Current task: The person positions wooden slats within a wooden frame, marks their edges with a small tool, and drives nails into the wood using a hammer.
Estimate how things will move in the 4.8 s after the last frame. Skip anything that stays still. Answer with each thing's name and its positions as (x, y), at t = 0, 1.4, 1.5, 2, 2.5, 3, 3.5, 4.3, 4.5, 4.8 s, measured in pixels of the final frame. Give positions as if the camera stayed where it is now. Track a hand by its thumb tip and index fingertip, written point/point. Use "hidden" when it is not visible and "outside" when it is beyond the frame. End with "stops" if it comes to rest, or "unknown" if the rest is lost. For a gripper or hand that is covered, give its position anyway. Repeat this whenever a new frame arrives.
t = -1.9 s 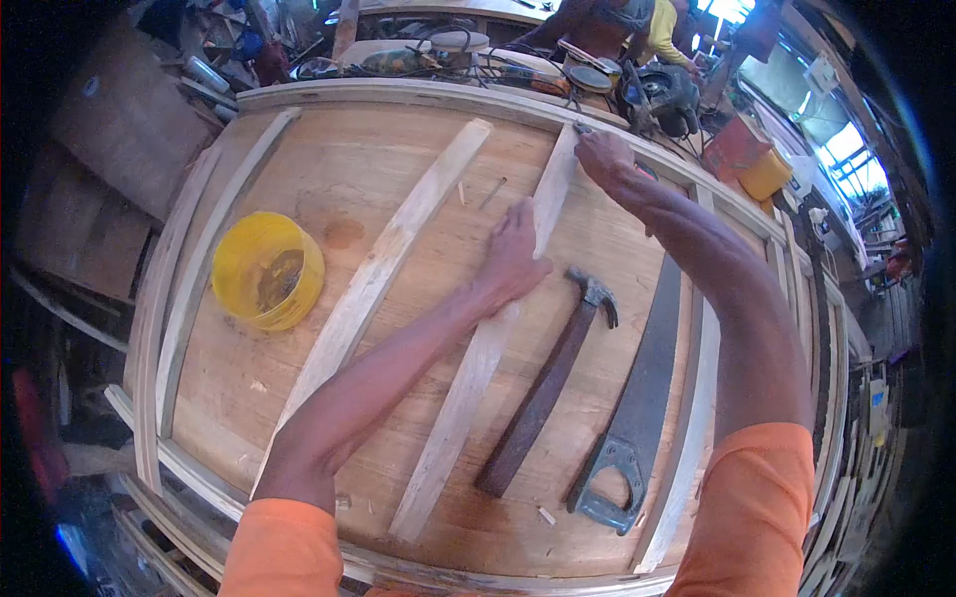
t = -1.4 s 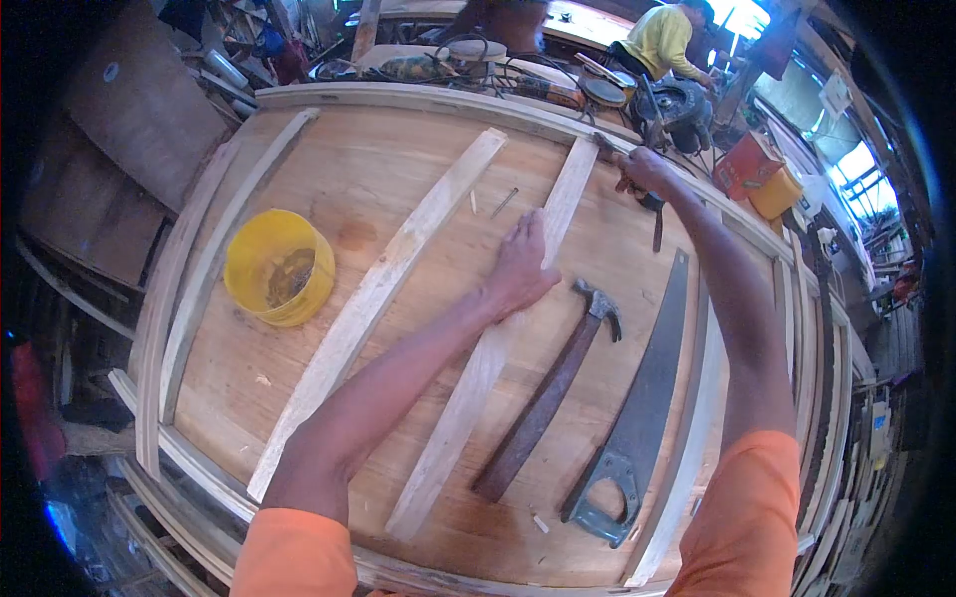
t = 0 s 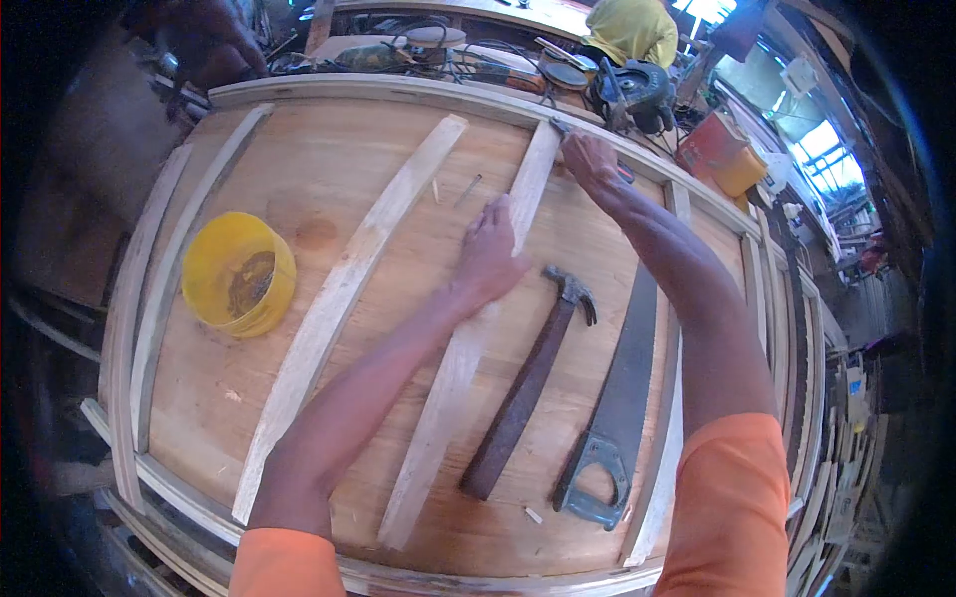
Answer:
pliers: (566, 131) (575, 133) (574, 131) (575, 133) (570, 134) (569, 130) (566, 132) (581, 197) (587, 223) (593, 228)
long metal nail: (468, 190) (468, 190) (468, 190) (468, 190) (468, 190) (468, 190) (468, 190) (468, 190) (475, 189) (488, 188)
pale wooden slat with a knot: (468, 337) (465, 339) (465, 339) (467, 338) (467, 337) (467, 337) (465, 336) (466, 338) (463, 315) (463, 315)
left hand: (521, 252)/(499, 192) (521, 253)/(501, 192) (522, 252)/(500, 190) (521, 252)/(499, 190) (520, 251)/(499, 191) (522, 254)/(499, 192) (522, 251)/(502, 191) (522, 248)/(501, 189) (500, 204)/(488, 166) (476, 184)/(472, 181)
right hand: (575, 144)/(582, 143) (587, 142)/(592, 143) (588, 138)/(595, 138) (595, 145)/(604, 138) (587, 145)/(598, 141) (594, 142)/(601, 139) (582, 144)/(595, 139) (573, 195)/(594, 220) (587, 221)/(604, 248) (546, 339)/(579, 312)

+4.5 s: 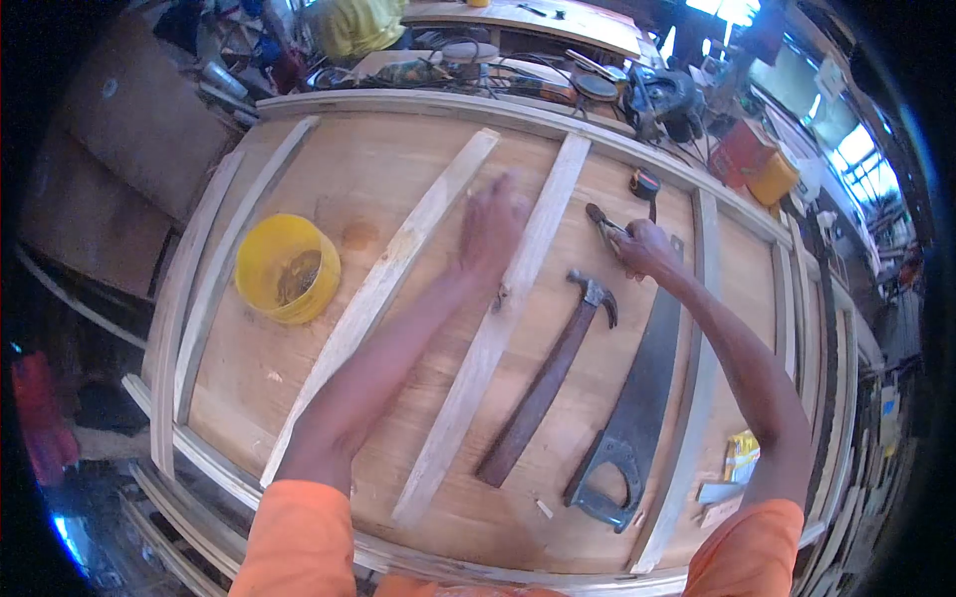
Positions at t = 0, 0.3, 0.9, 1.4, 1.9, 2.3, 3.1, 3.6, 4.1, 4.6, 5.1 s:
claw hammer with dark wooden handle: (550, 379) (550, 379) (550, 365) (604, 362) (679, 242) (657, 197) (656, 200) (673, 216) (648, 214) (640, 211) (640, 207)
long metal nail: (504, 198) (517, 197) (590, 123) (598, 117) (601, 118) (603, 122) (606, 123) (603, 119) (605, 126) (597, 131) (596, 132)
left hand: (525, 211)/(514, 176) (507, 194)/(503, 190) (599, 117)/(602, 117) (595, 119)/(595, 120) (600, 120)/(601, 119) (601, 123)/(604, 120) (602, 125)/(602, 120) (603, 114)/(604, 114) (608, 124)/(606, 123) stops
right hand: (609, 228)/(626, 253) (565, 338)/(598, 314) (545, 364)/(566, 375) (598, 316)/(602, 328) (680, 187)/(671, 197) (664, 155)/(658, 159) (672, 164)/(679, 152) (683, 180)/(686, 165) (658, 177)/(651, 171) (653, 176)/(645, 175) (654, 173)/(656, 161)

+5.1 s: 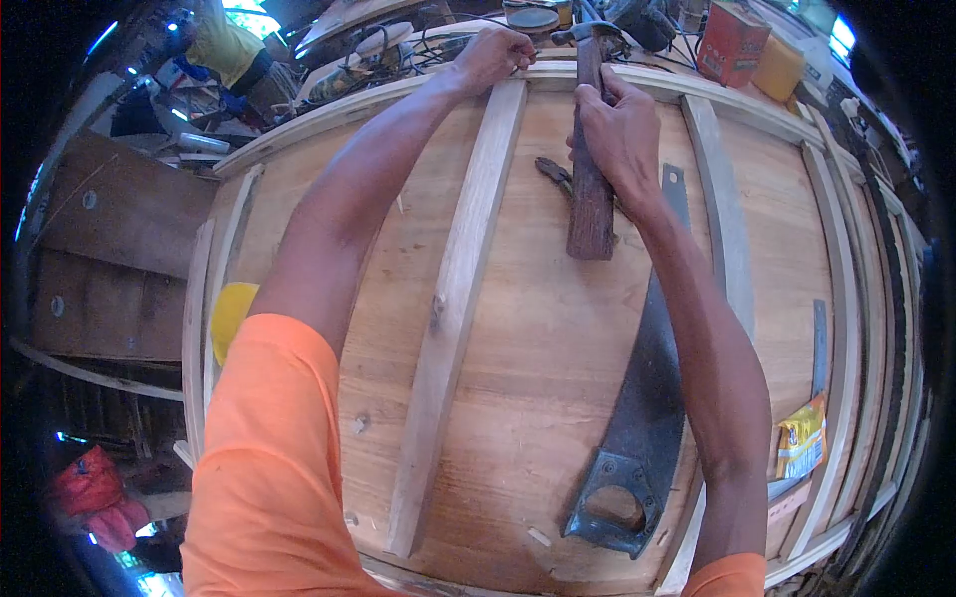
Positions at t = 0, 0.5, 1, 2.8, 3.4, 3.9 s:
claw hammer with dark wooden handle: (590, 142) (584, 141) (603, 150) (464, 42) (410, 29) (466, 37)
long metal nail: (520, 67) (521, 66) hidden (427, 181) stops
left hand: (527, 55)/(529, 51) (529, 55)/(532, 52) (497, 37)/(500, 39) (415, 183)/(417, 182) stops
right hand: (584, 89)/(591, 73) (580, 88)/(589, 72) (595, 90)/(585, 83) (399, 37)/(422, 33) (404, 46)/(435, 39) (398, 27)/(414, 29)

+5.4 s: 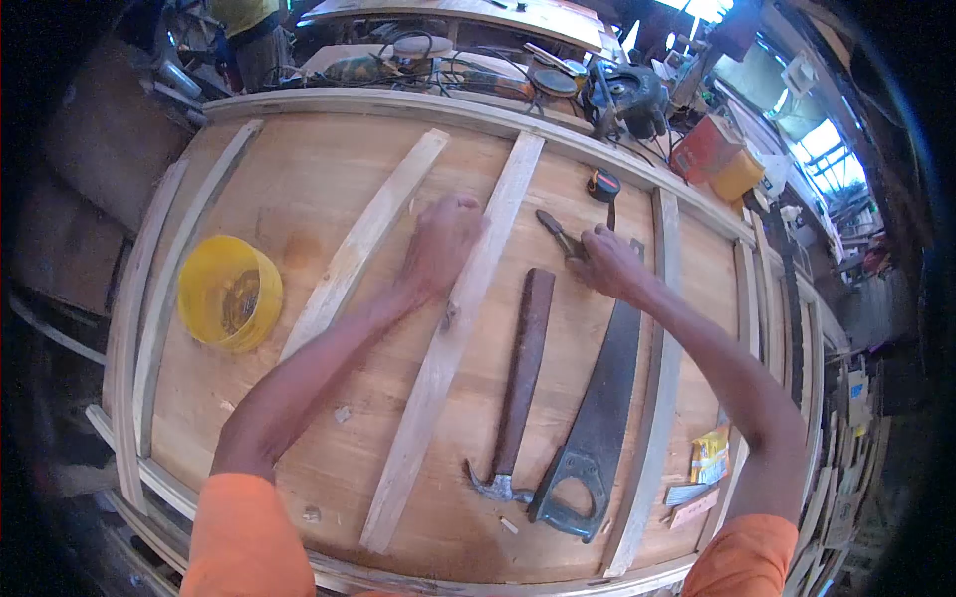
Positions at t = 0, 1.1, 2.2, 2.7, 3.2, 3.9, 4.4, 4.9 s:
pliers: (569, 243) (562, 156) (552, 156) (554, 149) (551, 146) (547, 142) (559, 144) (548, 145)
pale wooden slat with a knot: (447, 342) (486, 370) hidden (491, 358) hidden hidden hidden (491, 360)
left hand: (479, 229)/(470, 202) (519, 315)/(491, 237) unknown
right hand: (574, 258)/(591, 245) (569, 156)/(568, 178) (544, 149)/(566, 173) (562, 167)/(567, 161) (562, 166)/(567, 147) (556, 158)/(560, 155) (573, 158)/(576, 156) (564, 164)/(571, 160)

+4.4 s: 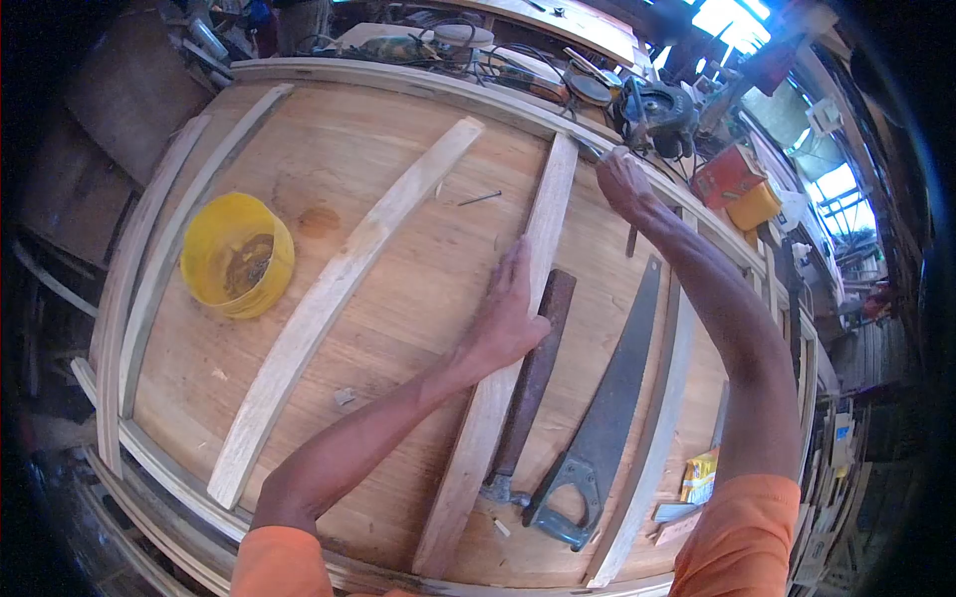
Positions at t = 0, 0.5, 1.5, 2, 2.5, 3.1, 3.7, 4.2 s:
right hand: (605, 166)/(608, 165) (596, 171)/(603, 168) (586, 165)/(590, 163) (607, 168)/(610, 170) (599, 178)/(602, 173) (587, 158)/(587, 157) (586, 153)/(607, 163) (608, 159)/(613, 159)

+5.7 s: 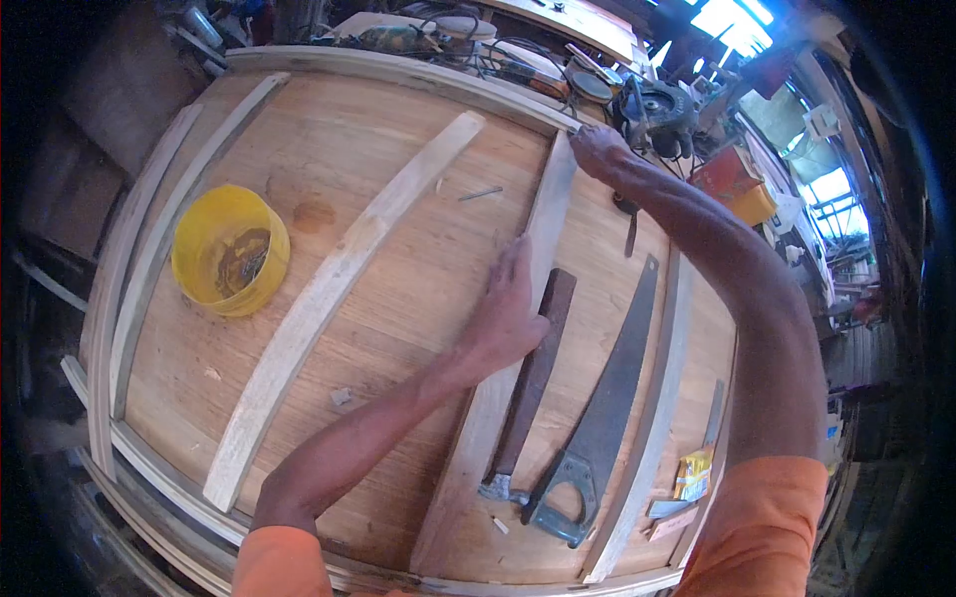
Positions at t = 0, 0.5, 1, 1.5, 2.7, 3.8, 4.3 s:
pliers: (574, 133) (590, 139) (586, 143) (579, 139) (591, 144) (579, 138) (587, 141)
right hand: (582, 146)/(585, 145) (595, 148)/(607, 154) (594, 160)/(598, 157) (590, 162)/(593, 156) (581, 147)/(613, 162) (592, 151)/(591, 149) (603, 162)/(608, 161)

